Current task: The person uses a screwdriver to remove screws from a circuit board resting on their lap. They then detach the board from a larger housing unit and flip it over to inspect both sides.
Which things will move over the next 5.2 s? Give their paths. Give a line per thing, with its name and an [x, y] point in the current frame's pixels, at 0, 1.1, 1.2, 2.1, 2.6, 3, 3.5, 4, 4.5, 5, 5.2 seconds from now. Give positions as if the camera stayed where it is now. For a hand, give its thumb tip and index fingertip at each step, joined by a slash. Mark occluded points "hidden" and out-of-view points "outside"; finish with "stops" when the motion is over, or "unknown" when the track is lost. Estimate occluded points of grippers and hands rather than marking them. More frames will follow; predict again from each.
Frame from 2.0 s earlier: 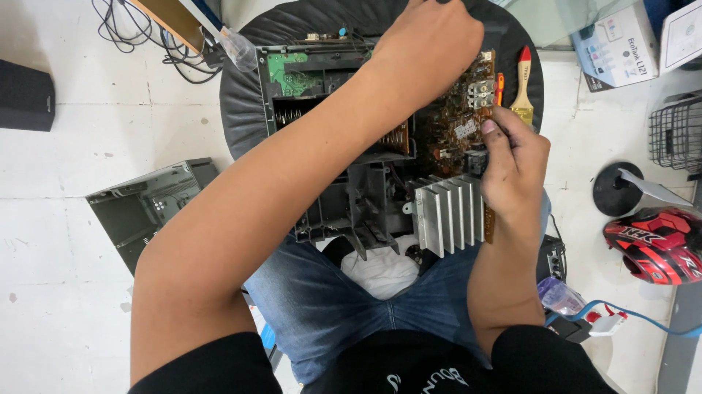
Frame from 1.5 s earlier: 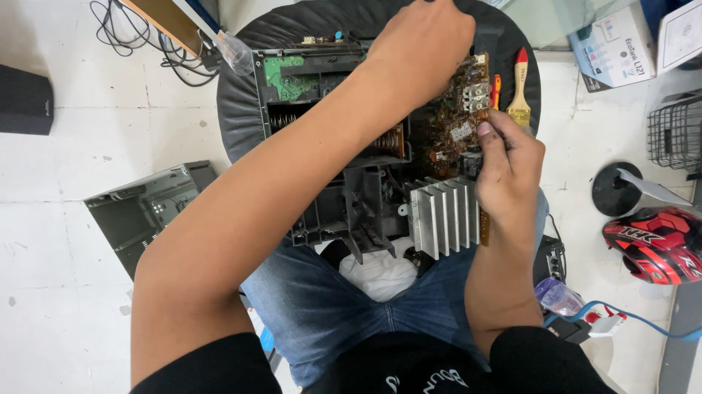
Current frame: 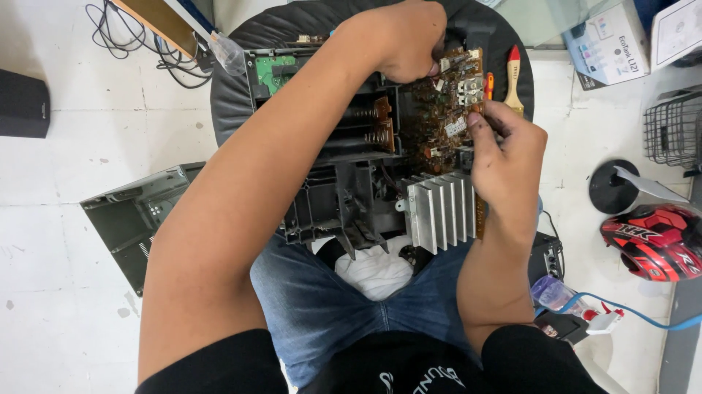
left hand: [437, 67]/[410, 62] [425, 56]/[406, 61] [431, 62]/[408, 63] [412, 58]/[398, 63] [476, 70]/[464, 49] [461, 50]/[460, 39] [465, 53]/[458, 52] [469, 52]/[460, 44] [465, 59]/[466, 39] [482, 47]/[458, 64] [474, 48]/[425, 65]
right hand: [476, 118]/[475, 138] [475, 116]/[467, 112] [477, 117]/[467, 119] [486, 119]/[487, 133] [477, 124]/[479, 107] [478, 122]/[475, 114] [475, 121]/[470, 115] [475, 122]/[475, 104] [475, 121]/[473, 107] [473, 122]/[469, 107] [472, 119]/[465, 106]

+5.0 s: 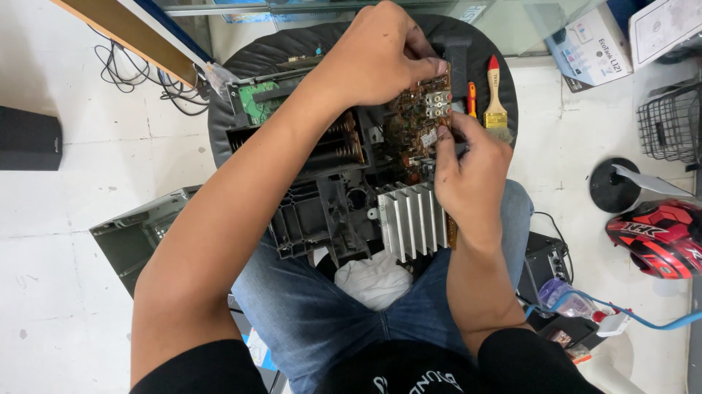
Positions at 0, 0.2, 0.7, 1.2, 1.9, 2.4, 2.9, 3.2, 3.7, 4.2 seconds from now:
brown circuit board with aluminum heatsink: [418, 149] [418, 149] [416, 147] [417, 147] [426, 147] [437, 146] [438, 145] stops
left hand: [446, 63]/[426, 80] [440, 65]/[395, 83] [437, 65]/[391, 76] [436, 63]/[393, 62] [390, 34]/[374, 30] [387, 78]/[407, 49] [415, 143]/[405, 166] [413, 149]/[408, 161] [416, 153]/[409, 145] [403, 141]/[386, 159]
right hand: [447, 132]/[442, 118] [445, 129]/[439, 118] [444, 127]/[439, 114] [447, 128]/[441, 113] [457, 128]/[456, 118] [473, 132]/[469, 132] [473, 128]/[467, 125] [475, 126]/[471, 124] [475, 127]/[465, 120] [475, 130]/[469, 131]

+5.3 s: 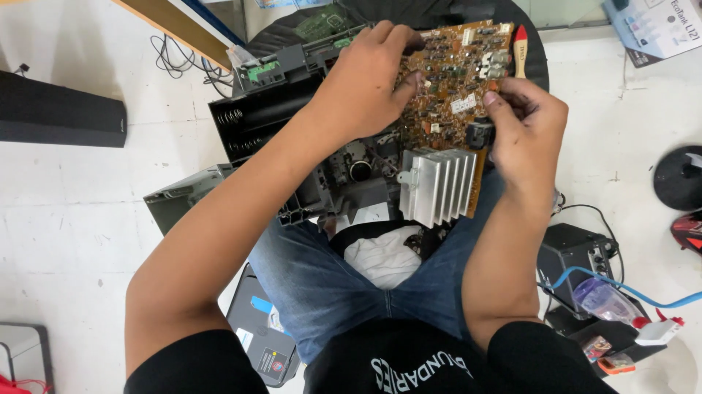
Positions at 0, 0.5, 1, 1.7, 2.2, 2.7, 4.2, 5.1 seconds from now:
brown circuit board with aluminum heatsink: [450, 112] [449, 111] [455, 99] [463, 101] [463, 99] [457, 95] stops
dark plastic chassis with battery compartment: [310, 142] [310, 142] [310, 142] [325, 145] [325, 144] [323, 146] [318, 148] [317, 151]
left hand: [418, 77]/[418, 45] [400, 32]/[375, 25] [405, 25]/[396, 11] [381, 78]/[389, 85] [384, 78]/[389, 79] [386, 80]/[388, 80] [382, 82]/[379, 80] [386, 86]/[378, 78]
right hand: [489, 96]/[490, 95] [487, 98]/[486, 91] [499, 99]/[498, 105] [502, 101]/[501, 102] [504, 99]/[499, 102] [486, 96]/[484, 105] [499, 97]/[521, 126] [498, 98]/[518, 125]

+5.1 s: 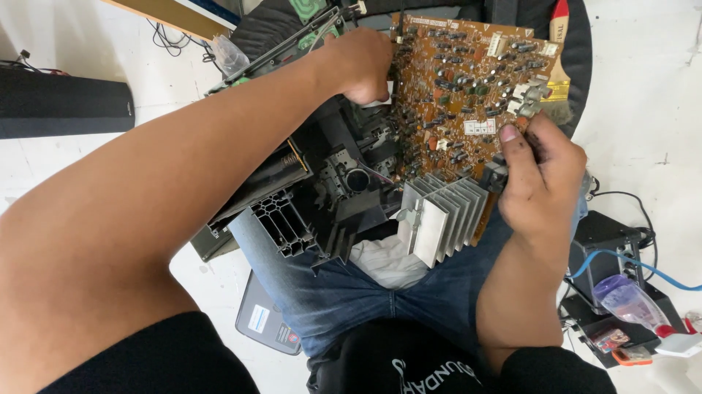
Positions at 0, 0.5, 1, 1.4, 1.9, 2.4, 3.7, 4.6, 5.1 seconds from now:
left hand: [385, 87]/[376, 77] [383, 91]/[383, 57] [383, 86]/[388, 51] [375, 86]/[367, 96] [392, 79]/[378, 80] [387, 79]/[369, 88] [386, 95]/[388, 57] [381, 96]/[358, 89] [368, 84]/[350, 90]

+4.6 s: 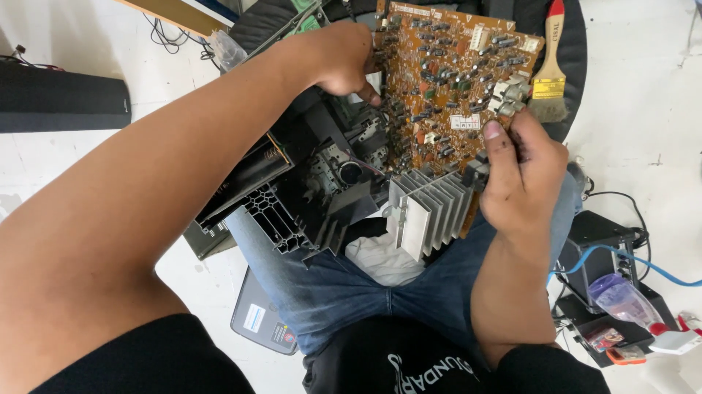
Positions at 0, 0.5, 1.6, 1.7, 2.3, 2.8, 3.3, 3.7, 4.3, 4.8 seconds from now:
left hand: [370, 91]/[346, 84] [358, 79]/[339, 85] [368, 108]/[335, 93] [368, 108]/[336, 92] [352, 80]/[357, 85] [368, 99]/[357, 89] [363, 85]/[370, 88] [352, 71]/[344, 86] [351, 90]/[356, 89] [354, 90]/[354, 86]
right hand: [493, 125]/[513, 164] [489, 130]/[503, 165] [496, 125]/[517, 165] [496, 124]/[518, 164] [497, 122]/[521, 161] [491, 124]/[515, 166] [487, 122]/[495, 153] [493, 117]/[514, 159] [488, 124]/[496, 156] [482, 133]/[489, 159]

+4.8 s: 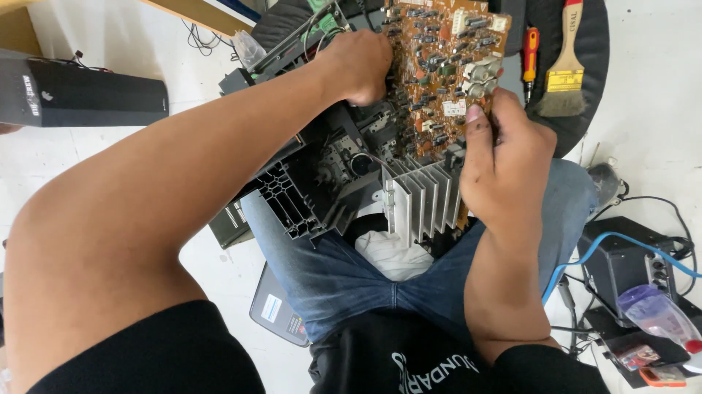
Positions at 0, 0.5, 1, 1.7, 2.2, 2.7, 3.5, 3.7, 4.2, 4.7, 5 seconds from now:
brown circuit board with aluminum heatsink: [441, 103] [451, 97] [450, 100] [460, 89] [447, 99] [441, 113] [426, 130] [430, 128] [423, 117] [426, 108] [427, 109]
dark plastic chassis with battery compartment: [311, 139] [311, 140] [273, 145] [294, 121] [293, 124] [284, 130] [287, 134] [291, 133] [295, 145] [309, 145] [318, 140]
left hand: [366, 82]/[366, 79] [352, 75]/[370, 56] [379, 99]/[374, 56] [383, 125]/[398, 118] [370, 110]/[376, 103] [375, 119]/[359, 116] [371, 121]/[362, 128] [370, 113]/[358, 126] [387, 114]/[379, 114] [390, 115]/[384, 120] [394, 106]/[397, 109]
right hand: [480, 109]/[487, 136] [496, 100]/[502, 133] [505, 105]/[515, 118] [509, 85]/[516, 90] [490, 90]/[488, 98] [480, 96]/[477, 116] [460, 116]/[454, 134] [467, 116]/[468, 146] [412, 148]/[457, 112] [452, 125]/[473, 92] [457, 127]/[469, 99]

